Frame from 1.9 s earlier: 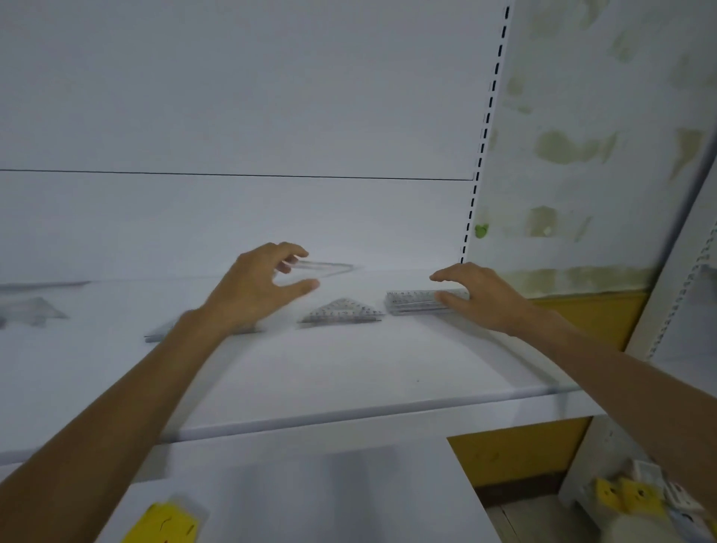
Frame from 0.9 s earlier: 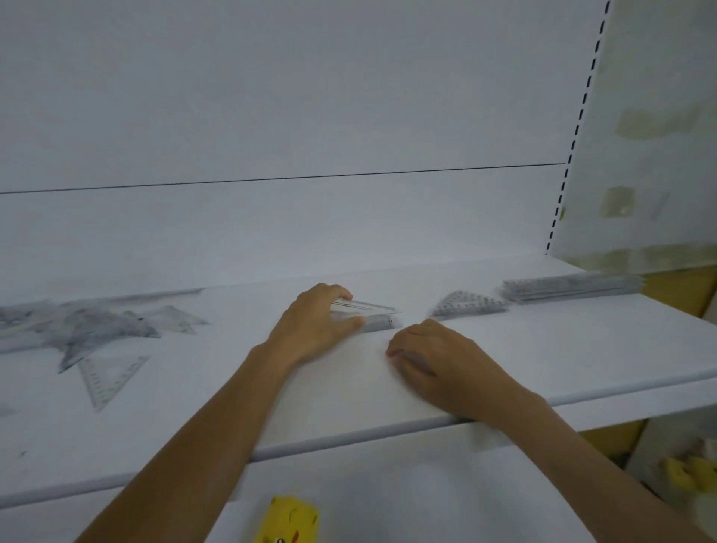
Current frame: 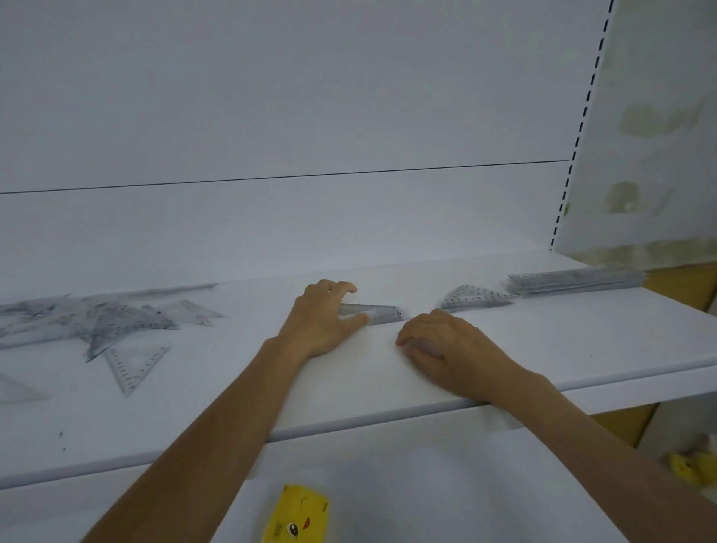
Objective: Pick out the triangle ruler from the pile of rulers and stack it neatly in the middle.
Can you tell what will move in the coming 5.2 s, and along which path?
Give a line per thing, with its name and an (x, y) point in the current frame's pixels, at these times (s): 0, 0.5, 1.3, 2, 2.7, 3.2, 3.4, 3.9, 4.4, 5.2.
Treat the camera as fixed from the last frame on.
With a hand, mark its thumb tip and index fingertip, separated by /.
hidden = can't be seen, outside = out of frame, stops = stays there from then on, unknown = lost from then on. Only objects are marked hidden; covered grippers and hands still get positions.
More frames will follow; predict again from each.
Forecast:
clear straight ruler: hidden hidden (64, 332) (64, 346) outside outside (13, 332) (246, 303) (383, 279) (385, 281)
small clear triangle ruler with markings: hidden hidden (110, 338) (108, 343) (64, 363) (61, 332) (116, 318) (335, 312) (480, 277) (460, 299)
left hand: (364, 311)/(356, 287) (163, 340)/(168, 324) (33, 339)/(41, 319) (34, 350)/(53, 331) outside outside outside (218, 312)/(222, 295) (356, 291)/(352, 275) (358, 295)/(354, 283)
right hand: (407, 339)/(395, 339) (259, 321)/(259, 318) (126, 307)/(144, 307) (97, 317)/(128, 317) (62, 344)/(85, 349) (64, 312)/(76, 292) (113, 323)/(134, 302) (332, 314)/(340, 304) (483, 284)/(472, 268) (469, 291)/(447, 294)

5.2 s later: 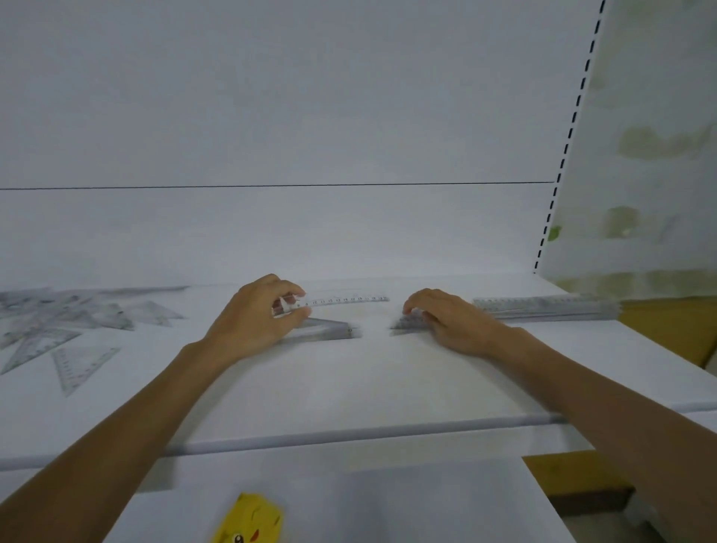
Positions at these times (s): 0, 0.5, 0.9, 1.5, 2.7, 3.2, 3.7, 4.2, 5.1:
clear straight ruler: (335, 297) (378, 295) (484, 286) (568, 286) hidden hidden hidden hidden hidden
small clear triangle ruler with markings: (81, 366) (81, 366) (81, 366) (81, 366) (81, 366) (81, 366) (81, 366) (62, 374) outside
left hand: (306, 310)/(305, 297) (353, 304)/(351, 293) (459, 294)/(454, 282) (556, 291)/(544, 277) (332, 330)/(329, 314) outside outside outside outside
right hand: (427, 312)/(405, 313) (464, 316)/(447, 303) (567, 317)/(547, 301) (578, 342)/(564, 329) (413, 281)/(402, 264) (62, 387)/(64, 364) (90, 323)/(94, 316) (48, 365)/(65, 357) outside

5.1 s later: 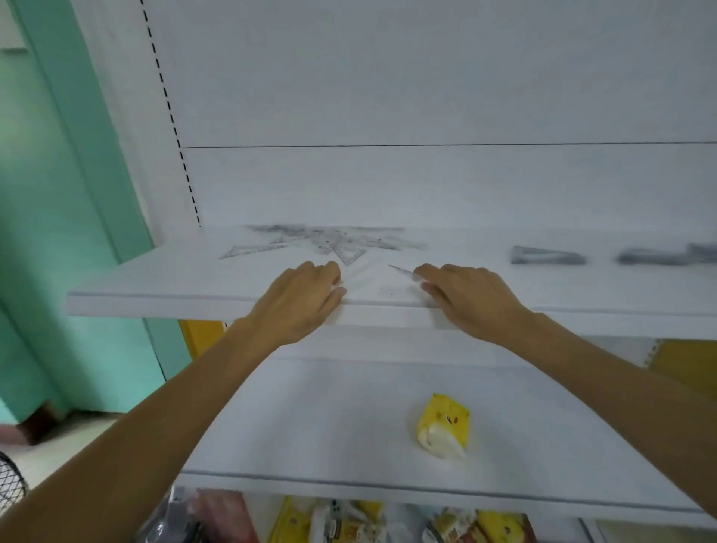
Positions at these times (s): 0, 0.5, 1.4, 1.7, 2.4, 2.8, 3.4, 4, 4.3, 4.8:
small clear triangle ruler with markings: (412, 274) (608, 268) (661, 247) (647, 251) (674, 246) (674, 246) (674, 246) hidden hidden hidden
faint transparent long triangle ruler: (350, 280) (520, 262) (616, 241) (586, 234) (555, 226) (558, 246) (555, 253) hidden hidden hidden
left hand: (340, 282)/(329, 284) (506, 261)/(493, 273) (601, 246)/(594, 246) (572, 237)/(572, 218) (541, 227)/(547, 220) (555, 245)/(562, 236) (552, 247)/(549, 235) (406, 261)/(404, 250) (311, 258)/(320, 251) (264, 255)/(265, 245)
right hand: (424, 279)/(415, 270) (597, 263)/(586, 259) (653, 245)/(647, 233) (645, 247)/(641, 240) (612, 273)/(588, 271) (609, 274)/(589, 273) (613, 274)/(590, 274) (453, 221)/(438, 208) (388, 225)/(374, 221) (349, 223)/(346, 217)

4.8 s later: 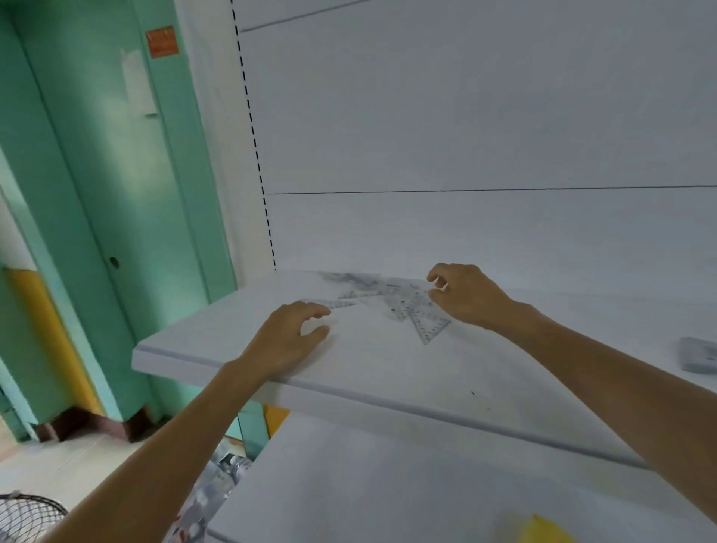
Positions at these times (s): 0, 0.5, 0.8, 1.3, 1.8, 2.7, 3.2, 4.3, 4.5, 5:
long clear triangle ruler with markings: (327, 305) (323, 305) (330, 309) (318, 326) (330, 321) outside outside outside outside outside
faint transparent small triangle ruler: hidden hidden (394, 301) (392, 305) (431, 305) outside outside outside stops
left hand: (327, 323)/(330, 309) (322, 303)/(311, 287) (329, 307)/(318, 303) (300, 321)/(304, 309) (325, 329)/(315, 318) outside outside outside outside outside
right hand: (430, 288)/(428, 278) (393, 296)/(406, 291) (394, 299)/(404, 299) (400, 301)/(407, 293) (447, 296)/(429, 280) outside outside outside outside outside

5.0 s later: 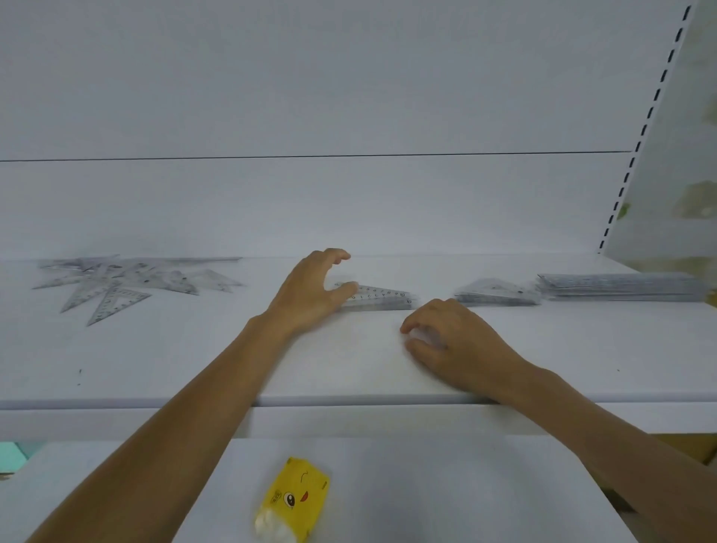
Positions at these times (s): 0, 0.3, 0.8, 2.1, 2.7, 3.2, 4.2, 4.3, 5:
small clear triangle ruler with markings: (84, 294) (84, 294) (84, 294) (65, 300) outside outside (316, 299) (363, 293) (438, 284)
faint transparent small triangle ruler: hidden hidden hidden (98, 262) (67, 272) (33, 282) (417, 267) (465, 269) (490, 286)
left hand: (353, 282)/(351, 255) (267, 298)/(268, 282) (52, 342)/(59, 322) (56, 298)/(73, 283) outside/(17, 314) outside (329, 315)/(333, 267) (376, 314)/(365, 263) (455, 299)/(423, 269)
right hand: (405, 332)/(397, 321) (331, 289)/(323, 269) (116, 264)/(105, 252) (88, 257)/(115, 267) (94, 259)/(82, 262) (34, 279)/(58, 294) (429, 266)/(429, 267) (473, 267)/(472, 270) (494, 282)/(494, 274)

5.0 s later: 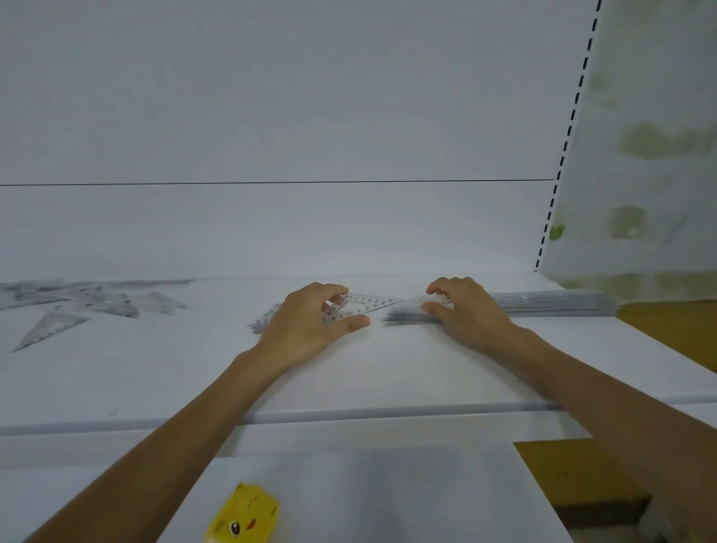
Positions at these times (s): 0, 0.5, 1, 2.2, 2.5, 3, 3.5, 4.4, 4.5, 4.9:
small clear triangle ruler with markings: (356, 305) (378, 295) (439, 290) (398, 311) hidden hidden hidden hidden hidden hidden
transparent triangle ruler: hidden hidden hidden hidden hidden hidden hidden (35, 312) (35, 321) outside
left hand: (370, 318)/(352, 290) (387, 306)/(373, 279) (448, 303)/(434, 276) (112, 342)/(123, 327) outside outside (2, 280)/(31, 272) outside outside outside
right hand: (424, 301)/(427, 293) (446, 325)/(437, 314) (455, 344)/(443, 336) (201, 298)/(198, 277) (57, 319)/(64, 294) (69, 291)/(79, 272) (82, 273)/(96, 267) (50, 304)/(48, 302) (47, 308)/(43, 302) outside/(11, 321)

